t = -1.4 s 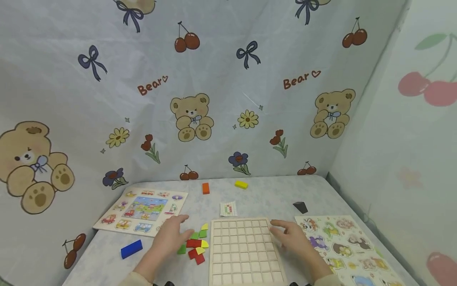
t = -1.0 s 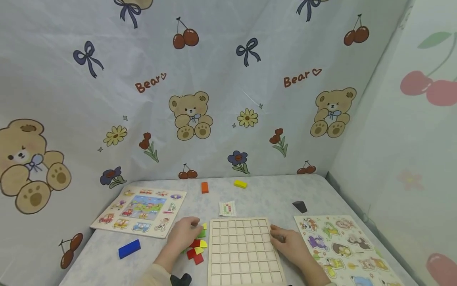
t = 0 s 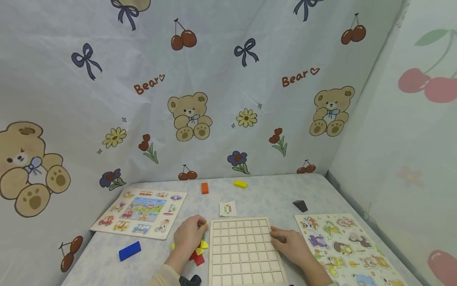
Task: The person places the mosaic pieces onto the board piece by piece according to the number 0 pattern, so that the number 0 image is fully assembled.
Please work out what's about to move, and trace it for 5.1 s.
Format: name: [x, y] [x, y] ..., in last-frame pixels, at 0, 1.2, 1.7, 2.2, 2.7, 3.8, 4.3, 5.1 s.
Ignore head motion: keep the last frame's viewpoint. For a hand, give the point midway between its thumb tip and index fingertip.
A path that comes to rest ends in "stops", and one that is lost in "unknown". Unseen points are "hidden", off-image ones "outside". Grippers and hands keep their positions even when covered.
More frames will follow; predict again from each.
yellow quarter-circle tile: [206, 225] [234, 232] stops
red square tile: [190, 244] [190, 244] [190, 244] [190, 244] [190, 243] [218, 230] [239, 230] [242, 232]
left hand: [210, 227] [238, 232] [227, 219] [191, 239] [194, 247] [223, 232] [244, 235] [246, 236]

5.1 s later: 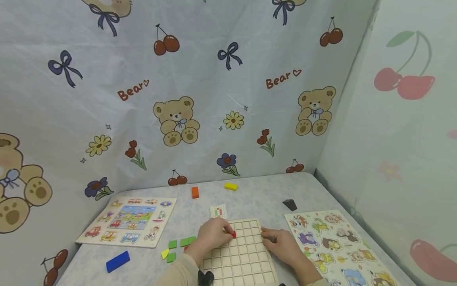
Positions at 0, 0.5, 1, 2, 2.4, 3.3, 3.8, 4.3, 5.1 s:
yellow quarter-circle tile: [195, 250] [195, 250] [195, 250] [196, 249] [195, 248] [240, 231] stops
left hand: [236, 238] [235, 235] [194, 242] [200, 251] [199, 250] [243, 231] [245, 235] [235, 232] [175, 241]

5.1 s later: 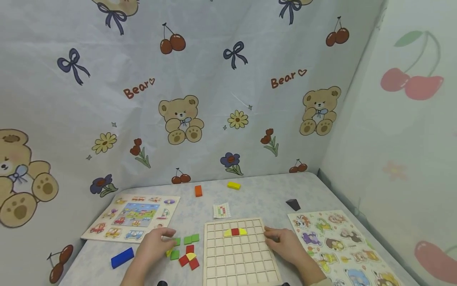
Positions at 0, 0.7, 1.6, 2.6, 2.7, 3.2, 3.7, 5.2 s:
green square tile: [176, 241] [176, 239] [228, 241] stops
green square tile: [188, 240] [188, 240] [188, 240] [188, 240] [188, 240] [188, 240] [189, 239] [229, 249]
left hand: [179, 239] [180, 242] [232, 245] [225, 239] [215, 233] [190, 239] [191, 241] [232, 256]

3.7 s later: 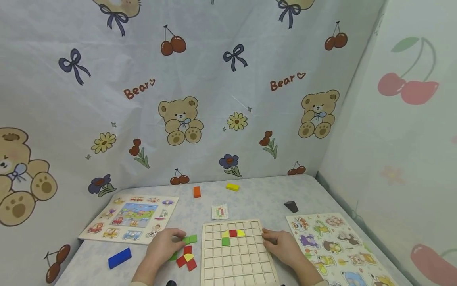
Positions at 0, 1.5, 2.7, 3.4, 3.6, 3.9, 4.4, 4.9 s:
green square tile: [186, 240] [227, 250] stops
green square tile: [193, 238] [193, 238] [194, 238] [196, 238] [197, 237] [223, 255] [228, 262] [227, 259]
left hand: [188, 242] [230, 257] [196, 237] [199, 240] [202, 240] [227, 259] [231, 268] [225, 258]

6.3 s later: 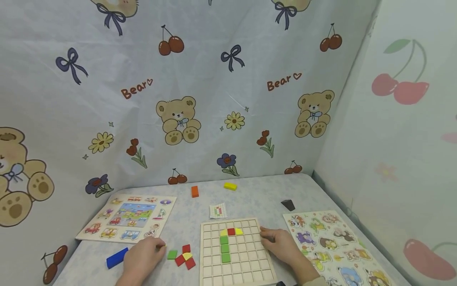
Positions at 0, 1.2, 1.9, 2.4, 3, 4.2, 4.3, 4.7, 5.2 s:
yellow quarter-circle tile: hidden [166, 247] [168, 245] [187, 248] [228, 270] stops
left hand: [168, 251] [167, 250] [172, 246] [194, 252] [234, 277] [227, 268] [217, 257] [175, 253] [175, 253]

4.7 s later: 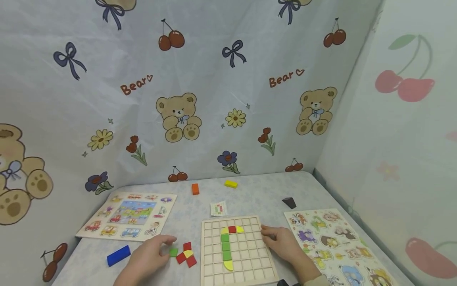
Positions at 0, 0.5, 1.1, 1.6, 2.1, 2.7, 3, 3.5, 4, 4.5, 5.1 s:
green square tile: [174, 252] [174, 250] [228, 264] [238, 268] stops
red square tile: [187, 246] [187, 246] [187, 246] [187, 246] [187, 246] [187, 246] [187, 246] [186, 243] [186, 242] [211, 233] [243, 238]
left hand: [176, 251] [176, 251] [232, 267] [242, 272] [243, 271] [209, 244] [190, 247] [189, 247] [190, 246] [216, 237] [246, 242]

